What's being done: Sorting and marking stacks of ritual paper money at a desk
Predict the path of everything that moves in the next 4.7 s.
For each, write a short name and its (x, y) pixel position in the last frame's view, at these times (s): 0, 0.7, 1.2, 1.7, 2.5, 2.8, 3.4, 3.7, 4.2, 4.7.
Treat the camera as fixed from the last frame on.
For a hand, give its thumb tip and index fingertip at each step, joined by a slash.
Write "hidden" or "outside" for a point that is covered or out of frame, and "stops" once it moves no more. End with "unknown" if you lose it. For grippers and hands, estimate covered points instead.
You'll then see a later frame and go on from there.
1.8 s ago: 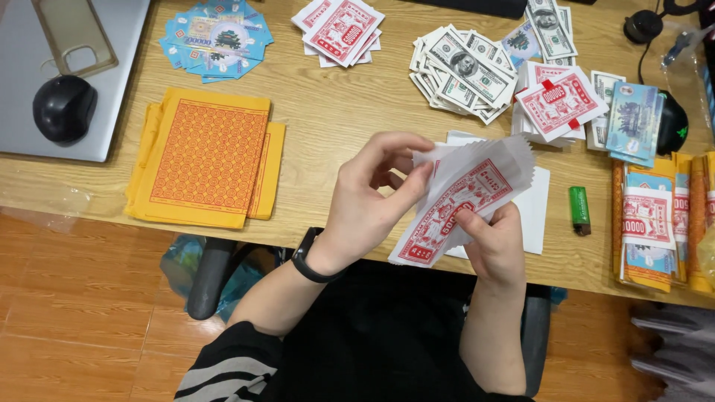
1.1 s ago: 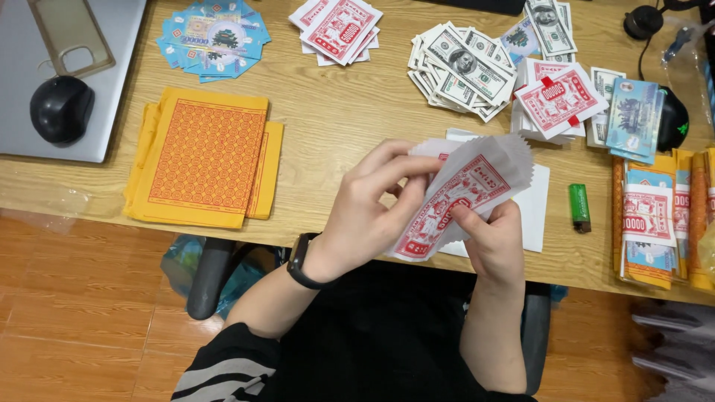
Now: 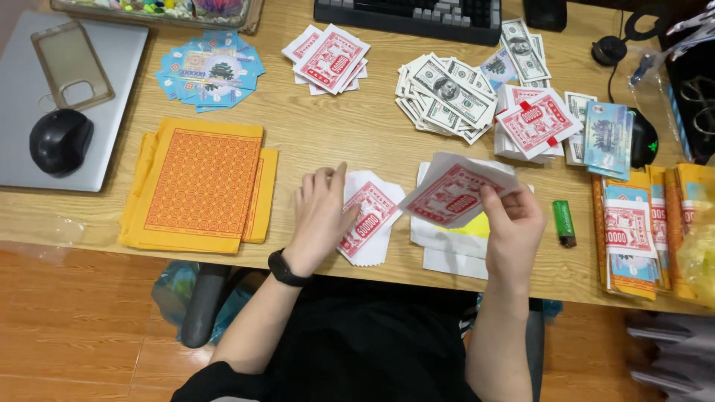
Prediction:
stack of red-and-white paper money: (458, 191) (398, 133) (369, 103) (327, 52) (334, 61) (327, 64) stops
left hand: (355, 211)/(342, 168) (370, 143)/(379, 109) (349, 100)/(352, 87) (302, 42)/(299, 39) (309, 51)/(307, 66) (372, 164)/(366, 171) (377, 233)/(373, 224) stops
right hand: (484, 188)/(492, 181) (410, 141)/(410, 126) (393, 125)/(392, 130) (420, 120)/(415, 111) (418, 123)/(411, 116) (416, 132)/(408, 126) (381, 167)/(363, 159) (380, 171)/(358, 166) (370, 175)/(362, 170) (363, 177)/(353, 163)

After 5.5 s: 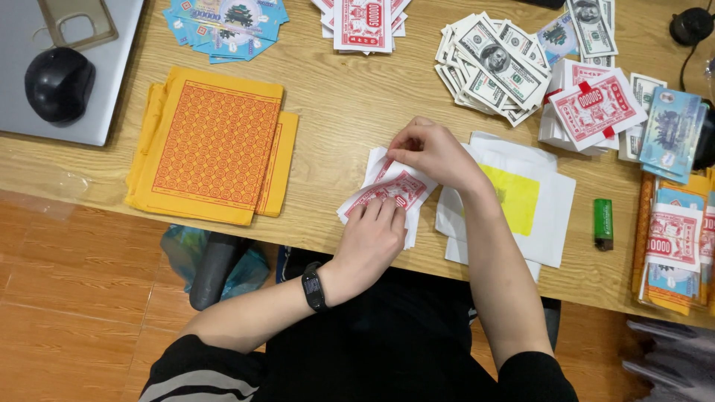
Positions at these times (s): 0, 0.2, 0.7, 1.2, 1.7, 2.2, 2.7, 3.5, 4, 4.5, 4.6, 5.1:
stack of red-and-white paper money: (389, 193) (388, 193) (387, 194) (387, 194) (386, 192) (392, 176) (431, 179) (455, 202) (461, 118) (429, 81) (418, 73) (420, 46)
left hand: (403, 224)/(398, 210) (404, 225)/(399, 209) (403, 227)/(397, 209) (402, 223)/(398, 209) (403, 227)/(399, 211) (402, 182)/(392, 162) (415, 146)/(408, 153) (423, 147)/(431, 139) (415, 116)/(418, 95) (403, 95)/(408, 82) (395, 83)/(400, 83) (367, 18)/(376, 6)
right hand: (392, 156)/(390, 146) (399, 144)/(393, 150) (385, 154)/(380, 144) (386, 150)/(382, 144) (403, 138)/(397, 130) (414, 168)/(401, 134) (426, 174)/(428, 160) (445, 183)/(445, 168) (451, 130)/(455, 116) (430, 99)/(431, 86) (423, 101)/(427, 79) (485, 87)/(495, 56)

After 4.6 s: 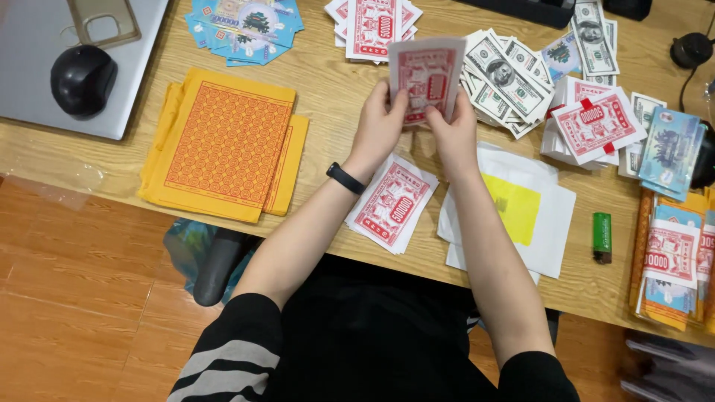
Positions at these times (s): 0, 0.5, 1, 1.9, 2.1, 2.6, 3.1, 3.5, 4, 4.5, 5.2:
stack of red-and-white paper money: (426, 82) (427, 56) (379, 19) (382, 26) stops
stack of red-and-white paper money: (392, 202) (392, 202) (392, 202) (393, 220) (396, 223) (429, 211) (476, 218) (475, 217) (469, 201) (437, 187) (389, 172)
left hand: (404, 91)/(408, 91) (380, 28)/(388, 17) (337, 12)/(340, 3) (398, 213)/(403, 177) (398, 213)/(400, 177) (430, 202)/(433, 186) (459, 176)/(470, 161) (462, 169)/(470, 161) (455, 192)/(456, 181) (421, 185)/(434, 173) (384, 155)/(384, 132)
right hand: (429, 109)/(434, 88) (490, 98)/(500, 68) (493, 130)/(494, 114) (398, 261)/(395, 248) (399, 262)/(396, 250) (420, 240)/(450, 202) (469, 218)/(471, 210) (470, 224)/(471, 217) (455, 212)/(463, 201) (439, 194)/(447, 176) (553, 167)/(575, 144)

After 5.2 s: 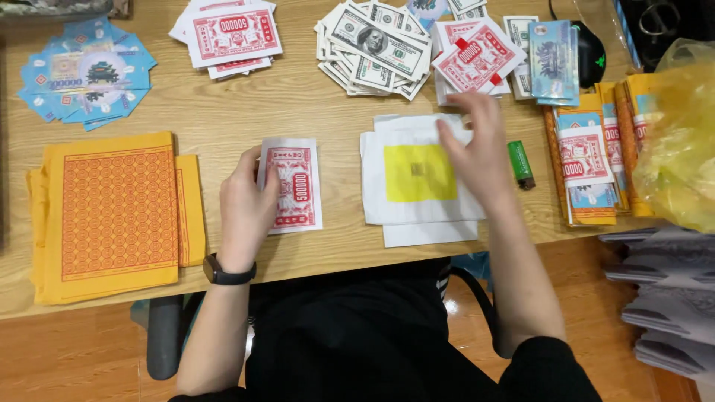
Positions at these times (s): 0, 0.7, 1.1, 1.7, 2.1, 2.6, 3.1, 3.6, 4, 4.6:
green lighter: (521, 164) (521, 164) (521, 164) (521, 164) (521, 164) (521, 164) (521, 164) (509, 160) (462, 131) (348, 186)
red-banded bundle of paper money: (478, 59) (503, 32) (417, 126) (400, 158) (403, 170) (381, 152) (348, 180) (345, 200) (352, 200) (361, 178)
left hand: (276, 170)/(268, 148) (272, 147)/(247, 116) (380, 145)/(381, 127) (367, 155)/(376, 141) (371, 163)/(379, 155) (337, 142)/(325, 114) (336, 155)/(387, 138) (315, 185)/(374, 153) (342, 165)/(380, 146) (320, 126)/(370, 120)
right hand: (439, 123)/(449, 95) (554, 25)/(552, 33) (463, 101)/(455, 102) (413, 137)/(413, 120) (409, 143)/(407, 124) (403, 148)/(402, 129) (347, 192)/(336, 173) (506, 171)/(515, 145) (461, 144)/(449, 144) (353, 196)/(359, 185)

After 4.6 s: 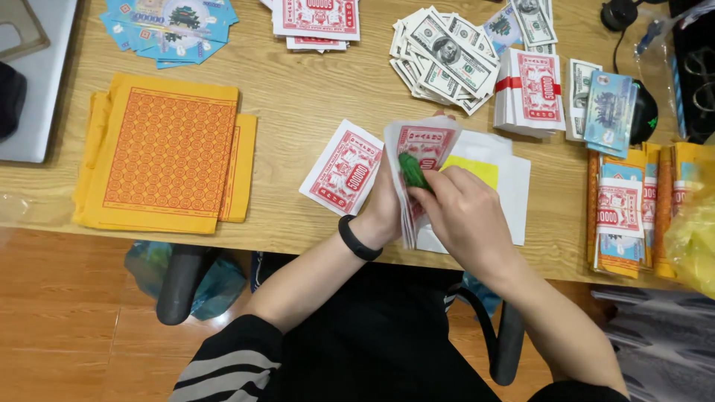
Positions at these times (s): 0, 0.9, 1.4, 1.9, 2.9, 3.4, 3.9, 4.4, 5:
green lighter: (414, 176) (393, 183) (417, 179) (444, 192) (434, 195) (377, 222) (376, 198) (419, 176) (384, 184)
red-banded bundle of paper money: (418, 174) (400, 192) (406, 193) (396, 197) (398, 204) (386, 208) (382, 200) (385, 195) (389, 186)
left hand: (393, 114)/(442, 121) (373, 140)/(426, 140) (405, 150)/(446, 142) (389, 145)/(437, 137) (385, 150)/(431, 135) (367, 150)/(412, 133) (370, 150)/(410, 135) (384, 161)/(408, 132) (376, 163)/(403, 150)
right hand: (414, 188)/(422, 179) (403, 187)/(402, 181) (412, 191)/(423, 180) (449, 198)/(438, 179) (442, 204)/(431, 184) (383, 213)/(377, 210) (385, 202)/(385, 190) (419, 190)/(413, 168) (390, 197)/(391, 183)

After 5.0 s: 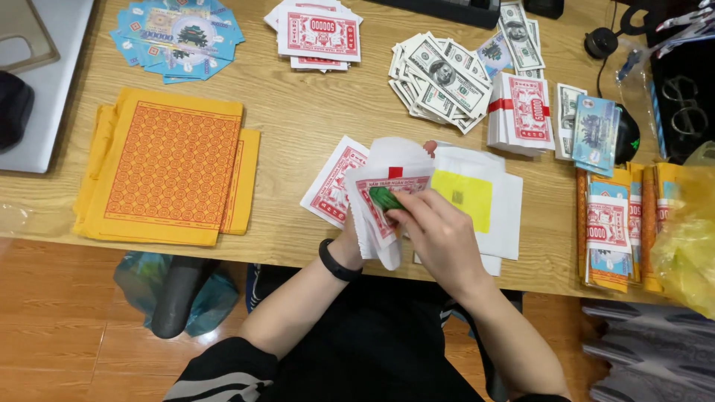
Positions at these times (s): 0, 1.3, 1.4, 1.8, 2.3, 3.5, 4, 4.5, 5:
green lighter: (387, 199) (402, 169) (411, 166) (387, 197) (424, 181) (402, 172) (492, 149) (481, 161) (561, 203)
red-banded bundle of paper money: (389, 201) (391, 189) (391, 190) (393, 194) (399, 187) (391, 185) (447, 171) (428, 154) (395, 145)
left hand: (376, 178)/(402, 166) (367, 135)/(406, 141) (367, 133)/(406, 138) (367, 134)/(404, 136) (336, 167)/(363, 166) (374, 156)/(399, 145) (419, 252)/(442, 195) (429, 195)/(416, 167) (380, 172)/(379, 157)
right hand: (392, 211)/(393, 197) (405, 179)/(408, 163) (417, 178)/(415, 159) (409, 197)/(399, 189) (435, 190)/(425, 165) (393, 187)/(398, 162) (496, 147)/(495, 138) (488, 159)/(493, 145) (557, 202)/(566, 201)

